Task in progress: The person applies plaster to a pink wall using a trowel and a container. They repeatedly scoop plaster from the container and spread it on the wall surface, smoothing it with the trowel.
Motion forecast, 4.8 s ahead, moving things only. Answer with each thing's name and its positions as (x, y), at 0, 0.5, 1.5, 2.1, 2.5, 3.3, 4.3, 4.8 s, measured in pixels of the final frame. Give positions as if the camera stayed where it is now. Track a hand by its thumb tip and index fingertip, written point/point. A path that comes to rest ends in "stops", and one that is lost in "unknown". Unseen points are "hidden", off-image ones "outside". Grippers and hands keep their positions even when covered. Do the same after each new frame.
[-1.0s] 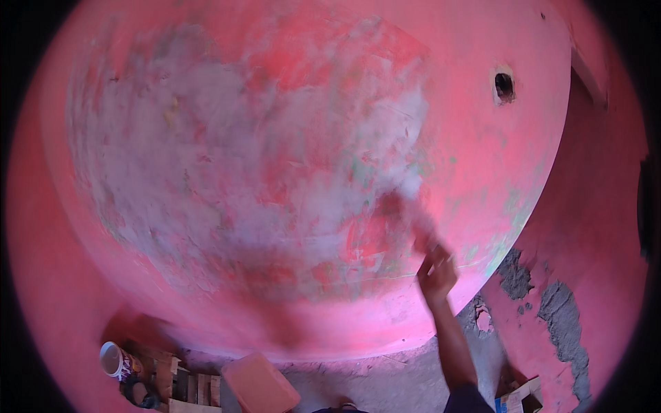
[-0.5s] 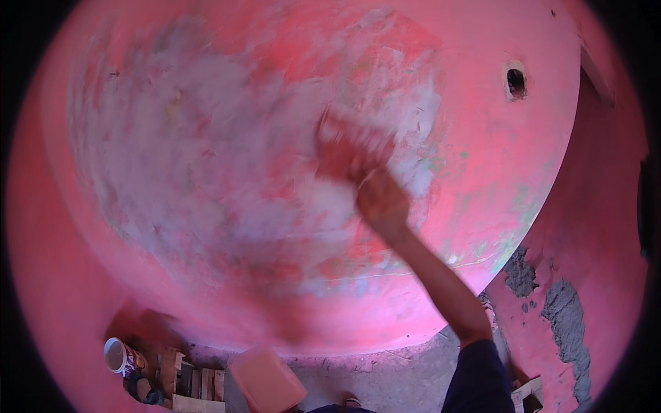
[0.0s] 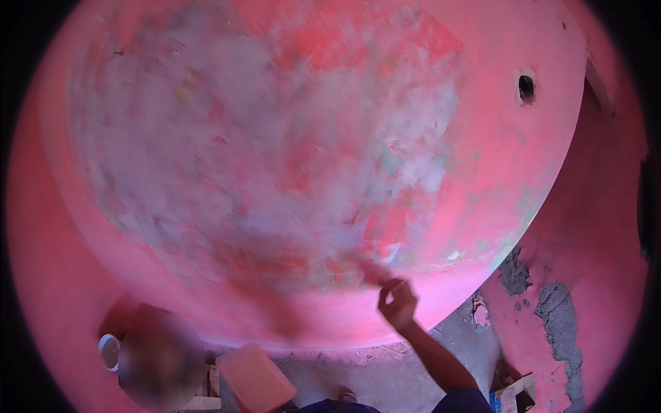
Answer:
flat red plastering scraper: (374, 273) (346, 263) (395, 315) (405, 311) (404, 285) (398, 280) (395, 324) (417, 307)
rectangular plastic plaster container: (255, 379) (261, 371) (273, 371) (283, 373) (283, 376) (273, 381) stops
left hand: (281, 400)/(254, 376) (261, 391)/(254, 370) (297, 394)/(269, 369) (314, 394)/(278, 366) (287, 394)/(280, 374) (258, 397)/(267, 379) (277, 396)/(268, 373) (256, 391)/(272, 374)
right hand: (395, 286)/(393, 286) (359, 280)/(353, 271) (407, 328)/(405, 326) (426, 321)/(425, 313) (403, 296)/(402, 290) (398, 294)/(395, 293) (398, 324)/(397, 324) (418, 323)/(417, 316)

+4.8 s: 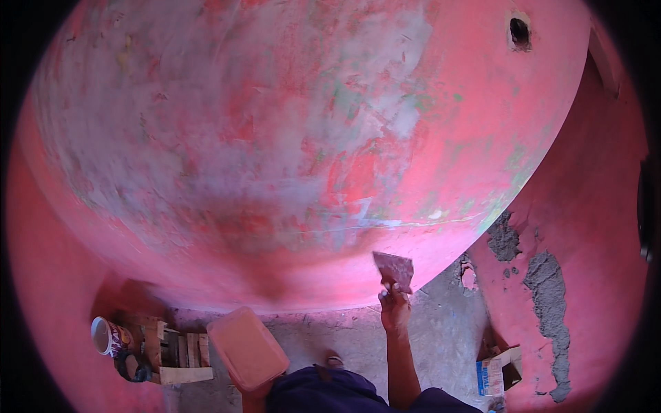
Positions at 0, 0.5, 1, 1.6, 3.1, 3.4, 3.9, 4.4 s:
flat red plastering scraper: (393, 271) (398, 257) (376, 249) (363, 245) (285, 310) (263, 333) stops
rectangular plastic plaster container: (247, 348) (250, 349) (249, 347) (245, 353) (267, 335) stops
left hand: (228, 362)/(243, 344) (247, 367)/(248, 347) (259, 368)/(243, 346) (253, 374)/(244, 350) (235, 337)/(261, 321) stops
right hand: (394, 288)/(394, 281) (402, 273)/(406, 265) (370, 258)/(370, 256) (363, 257)/(361, 255) (303, 314)/(309, 298) (284, 337)/(288, 324) stops

